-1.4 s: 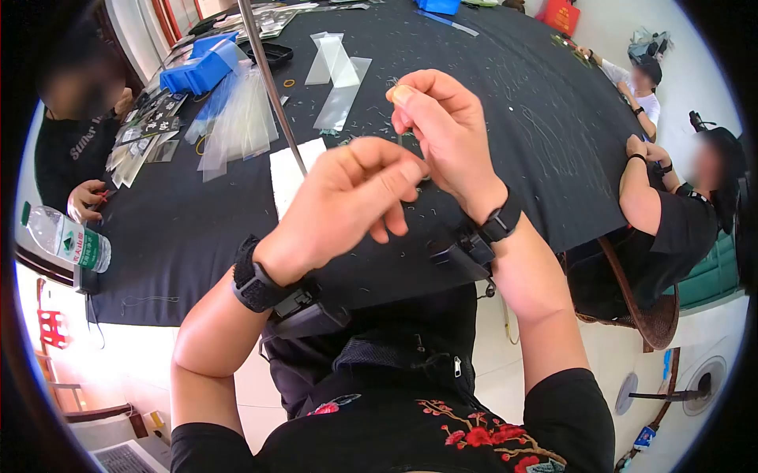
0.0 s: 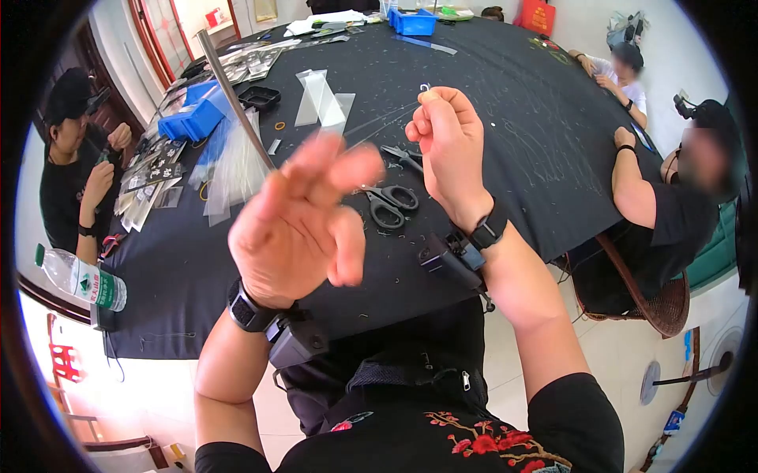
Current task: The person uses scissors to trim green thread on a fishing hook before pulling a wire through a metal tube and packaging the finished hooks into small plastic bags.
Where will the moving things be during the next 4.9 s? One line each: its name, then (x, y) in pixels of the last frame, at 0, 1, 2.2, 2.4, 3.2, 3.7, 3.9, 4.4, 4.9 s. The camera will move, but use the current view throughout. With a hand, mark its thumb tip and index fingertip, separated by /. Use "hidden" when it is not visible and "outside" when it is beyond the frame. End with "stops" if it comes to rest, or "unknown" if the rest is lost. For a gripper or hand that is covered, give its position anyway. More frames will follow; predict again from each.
small fishing hook with green thread: (425, 90) (353, 149) (343, 159) (341, 165) hidden hidden hidden (348, 166) (355, 162)
left hand: (255, 182)/(339, 148) (330, 167)/(350, 151) (335, 180)/(338, 167) (336, 181)/(340, 172) (344, 179)/(349, 174) (347, 176)/(345, 169) (344, 177)/(341, 176) (342, 179)/(344, 178) (345, 176)/(354, 166)
right hand: (428, 95)/(425, 99) (362, 161)/(365, 162) (348, 173)/(357, 166) (348, 177)/(360, 169) (354, 173)/(344, 158) (355, 163)/(347, 149) (356, 167)/(350, 157) (362, 160)/(349, 151) (362, 158)/(349, 152)

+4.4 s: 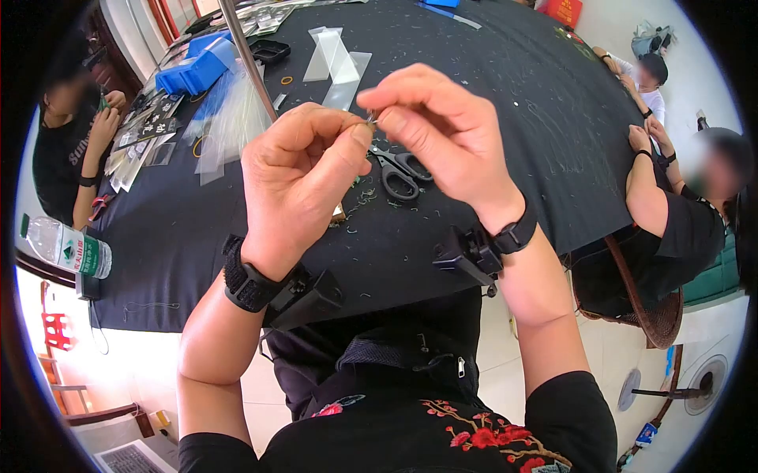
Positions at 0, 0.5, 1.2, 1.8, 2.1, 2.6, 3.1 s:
small fishing hook with green thread: (371, 119) (379, 115) (361, 114) (362, 123) (374, 130) (373, 125) (336, 104)
left hand: (361, 134)/(363, 133) (367, 130)/(377, 121) (350, 130)/(347, 127) (352, 138)/(349, 139) (369, 143)/(369, 146) (362, 137)/(367, 140) (334, 121)/(338, 120)
right hand: (390, 114)/(374, 100) (388, 111)/(373, 103) (378, 130)/(369, 114) (393, 136)/(394, 127) (381, 124)/(360, 113) (384, 126)/(365, 120) (412, 91)/(411, 83)

